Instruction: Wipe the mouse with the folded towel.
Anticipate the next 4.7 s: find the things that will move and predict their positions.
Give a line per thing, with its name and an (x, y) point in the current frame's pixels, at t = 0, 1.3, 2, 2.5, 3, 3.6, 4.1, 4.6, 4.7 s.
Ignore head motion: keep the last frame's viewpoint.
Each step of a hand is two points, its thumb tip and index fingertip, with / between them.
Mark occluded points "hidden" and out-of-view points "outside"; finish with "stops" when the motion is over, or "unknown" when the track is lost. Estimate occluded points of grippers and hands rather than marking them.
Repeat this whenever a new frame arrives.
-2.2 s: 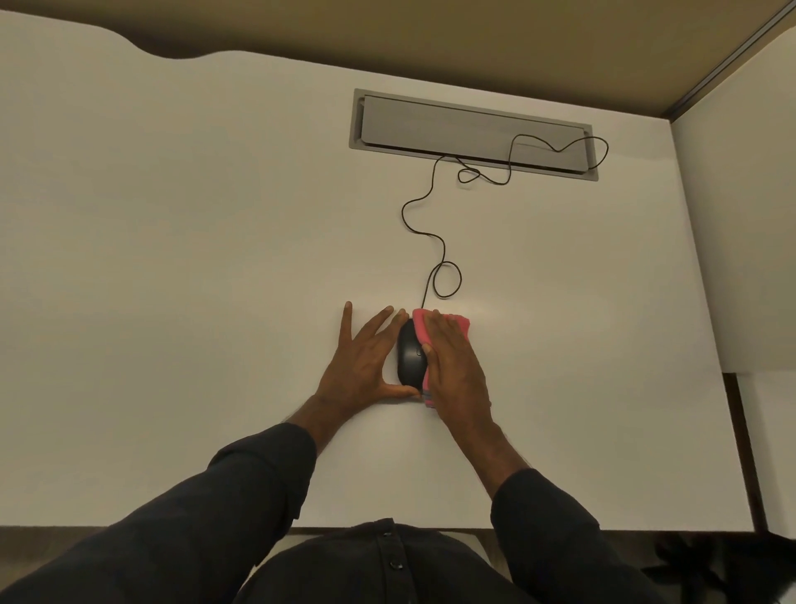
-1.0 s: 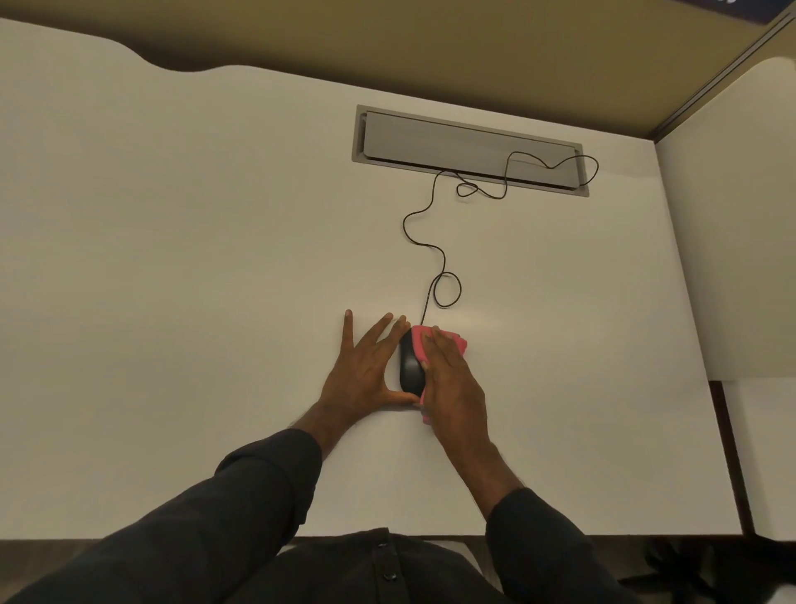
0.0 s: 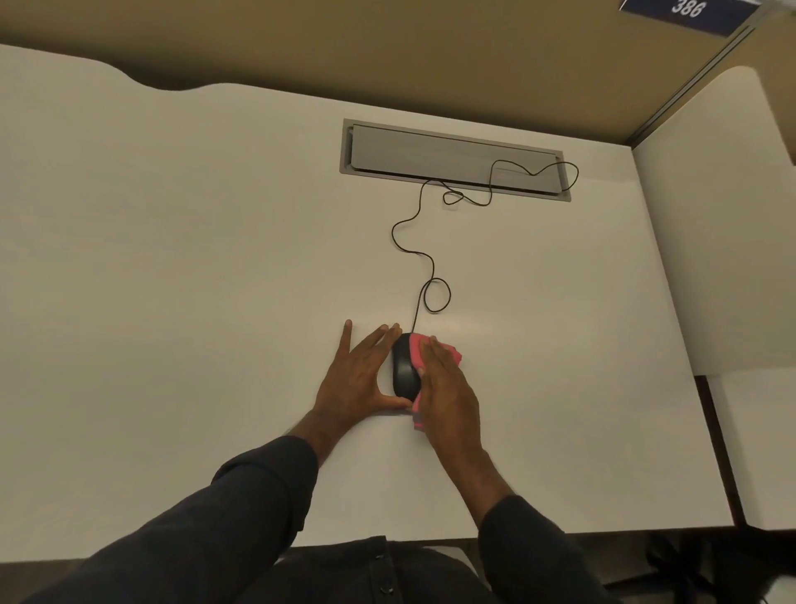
pink towel with grey trim: (434, 369) (436, 391) (433, 399) (438, 345) (438, 358) (445, 373) (439, 376) (438, 360) (440, 374)
right hand: (415, 399)/(432, 340) (417, 420)/(434, 363) (411, 431)/(428, 383) (421, 363)/(427, 321) (411, 408)/(428, 347) (435, 404)/(437, 349) (427, 408)/(430, 354) (421, 389)/(431, 330) (426, 410)/(430, 353)

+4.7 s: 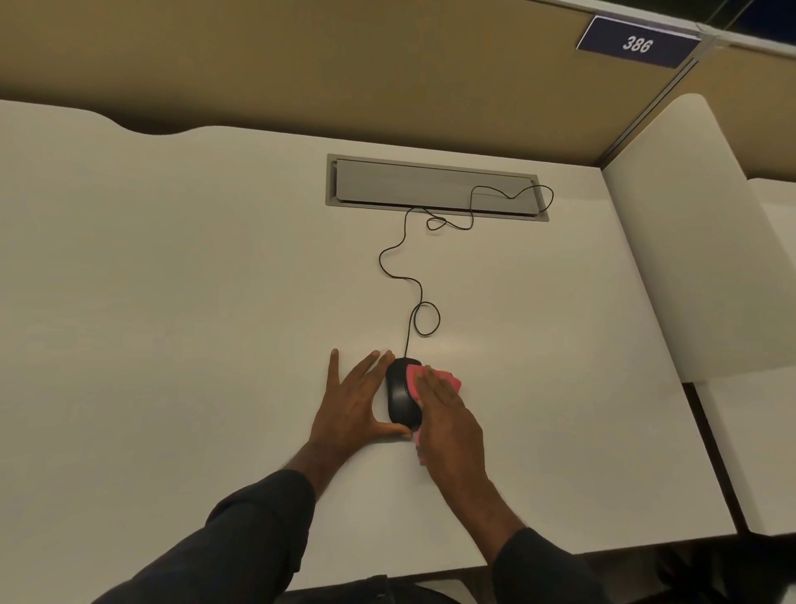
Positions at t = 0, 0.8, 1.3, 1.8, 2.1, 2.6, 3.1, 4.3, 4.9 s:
pink towel with grey trim: (434, 397) (437, 419) (466, 449) (439, 457) (398, 452) (388, 470) (353, 418) (391, 381) (387, 367)
left hand: (415, 430)/(389, 355) (415, 432)/(389, 354) (412, 435)/(387, 355) (437, 407)/(426, 384) (377, 407)/(361, 407) (404, 517)/(377, 421) (364, 431)/(342, 374) (393, 378)/(386, 359) (391, 363)/(374, 354)
right hand: (422, 435)/(423, 376) (419, 455)/(432, 391) (492, 422)/(506, 397) (460, 408)/(457, 385) (424, 433)/(435, 396) (376, 436)/(382, 397) (413, 406)/(430, 366) (392, 424)/(421, 360) (391, 425)/(428, 355)

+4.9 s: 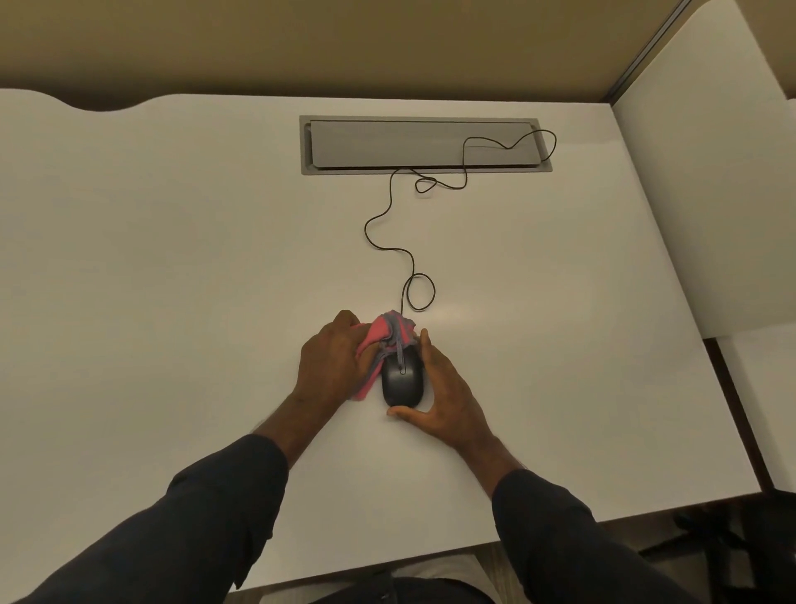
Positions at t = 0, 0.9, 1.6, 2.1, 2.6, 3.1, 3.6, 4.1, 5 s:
pink towel with grey trim: (379, 347) (376, 393) (392, 383) (391, 354) (377, 372) (393, 391) (393, 357) (379, 373) (379, 393)
left hand: (383, 343)/(366, 335) (376, 394)/(364, 379) (392, 387)/(380, 368) (394, 351)/(378, 344) (379, 369)/(364, 364) (392, 402)/(378, 380) (399, 353)/(381, 347) (385, 371)/(367, 365) (394, 401)/(363, 348)
right hand: (387, 409)/(422, 332) (387, 408)/(420, 334) (388, 407)/(417, 335) (387, 408)/(410, 343) (386, 410)/(419, 334) (389, 397)/(419, 337) (387, 408)/(409, 347) (386, 411)/(420, 334) (391, 409)/(435, 328)

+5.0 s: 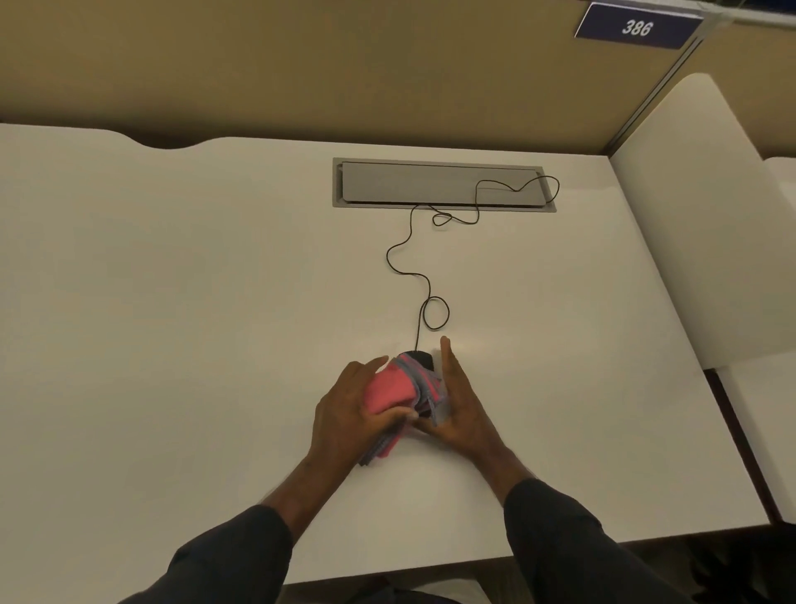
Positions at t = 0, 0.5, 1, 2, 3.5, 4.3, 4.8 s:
pink towel with grey trim: (398, 397) (435, 411) (470, 500) (440, 358) (442, 390) (439, 391) (446, 381)
left hand: (412, 404)/(384, 357) (420, 394)/(430, 354) (445, 462)/(440, 446) (428, 428)/(398, 344) (428, 419)/(402, 348) stops
right hand: (407, 416)/(449, 343) (441, 390)/(441, 360) (479, 463)/(449, 423) (447, 372)/(450, 333) (421, 413)/(430, 367) (418, 414)/(427, 373) (419, 399)/(437, 354)

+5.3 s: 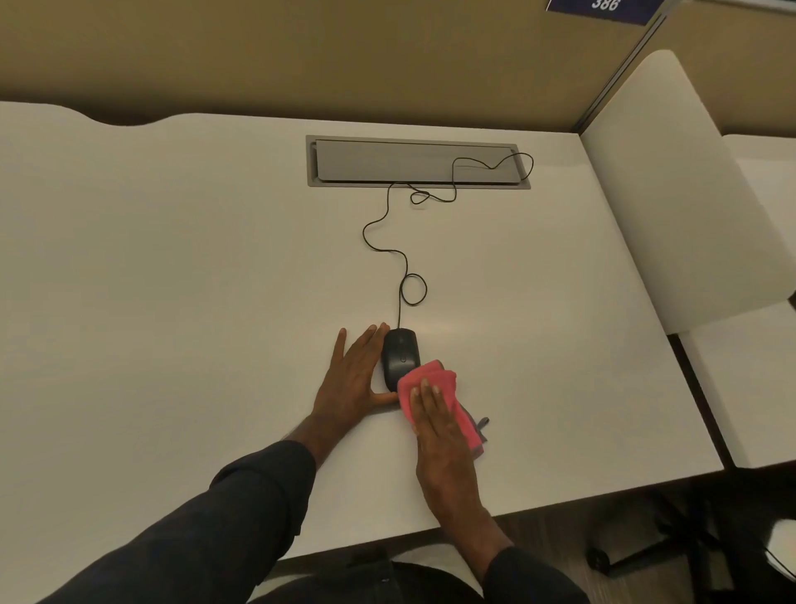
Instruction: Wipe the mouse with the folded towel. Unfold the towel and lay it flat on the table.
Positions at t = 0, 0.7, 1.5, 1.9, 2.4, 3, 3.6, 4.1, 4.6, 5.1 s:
pink towel with grey trim: (438, 408) (422, 359) (433, 375) (443, 402) (450, 389) (458, 297) (462, 250) (467, 251) (461, 265) (464, 237)
left hand: (414, 394)/(386, 326) (415, 393)/(389, 326) (414, 396)/(385, 327) (414, 400)/(384, 325) (389, 346)/(368, 305) (414, 250)/(431, 269) (455, 221)/(452, 227) (405, 198)/(394, 213) (375, 225)/(360, 245) (340, 236)/(360, 251)
right hand: (405, 437)/(420, 383) (396, 374)/(406, 333) (412, 394)/(423, 349) (413, 413)/(427, 372) (472, 366)/(459, 352) (479, 274)/(475, 256) (477, 235)/(469, 204) (513, 215)/(510, 205) (501, 223)/(486, 206) (489, 195)/(481, 171)

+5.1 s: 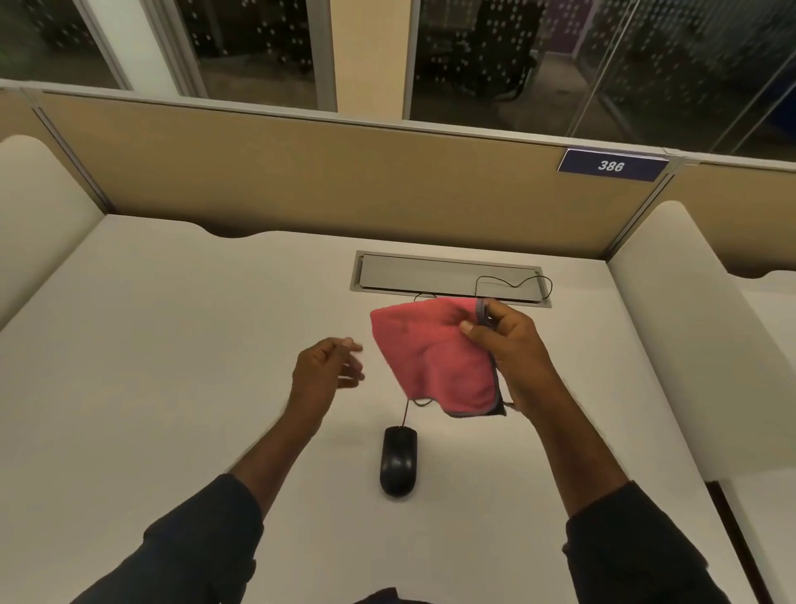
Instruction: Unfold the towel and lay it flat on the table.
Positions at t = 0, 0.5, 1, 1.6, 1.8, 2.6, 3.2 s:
pink towel with grey trim: (439, 355) (400, 369) (412, 386) (420, 383) (435, 395) (556, 359) (561, 339)
left hand: (348, 341)/(363, 354) (321, 335)/(395, 339) (319, 337)/(398, 341) (422, 352)/(417, 358) (425, 354)/(428, 359) (510, 324)/(506, 328) (530, 316)/(520, 318)
right hand: (461, 324)/(456, 304) (463, 392)/(453, 393) (486, 380)/(479, 373) (391, 438)/(390, 408) (488, 380)/(485, 371) (594, 361)/(596, 349) (594, 333)/(597, 324)

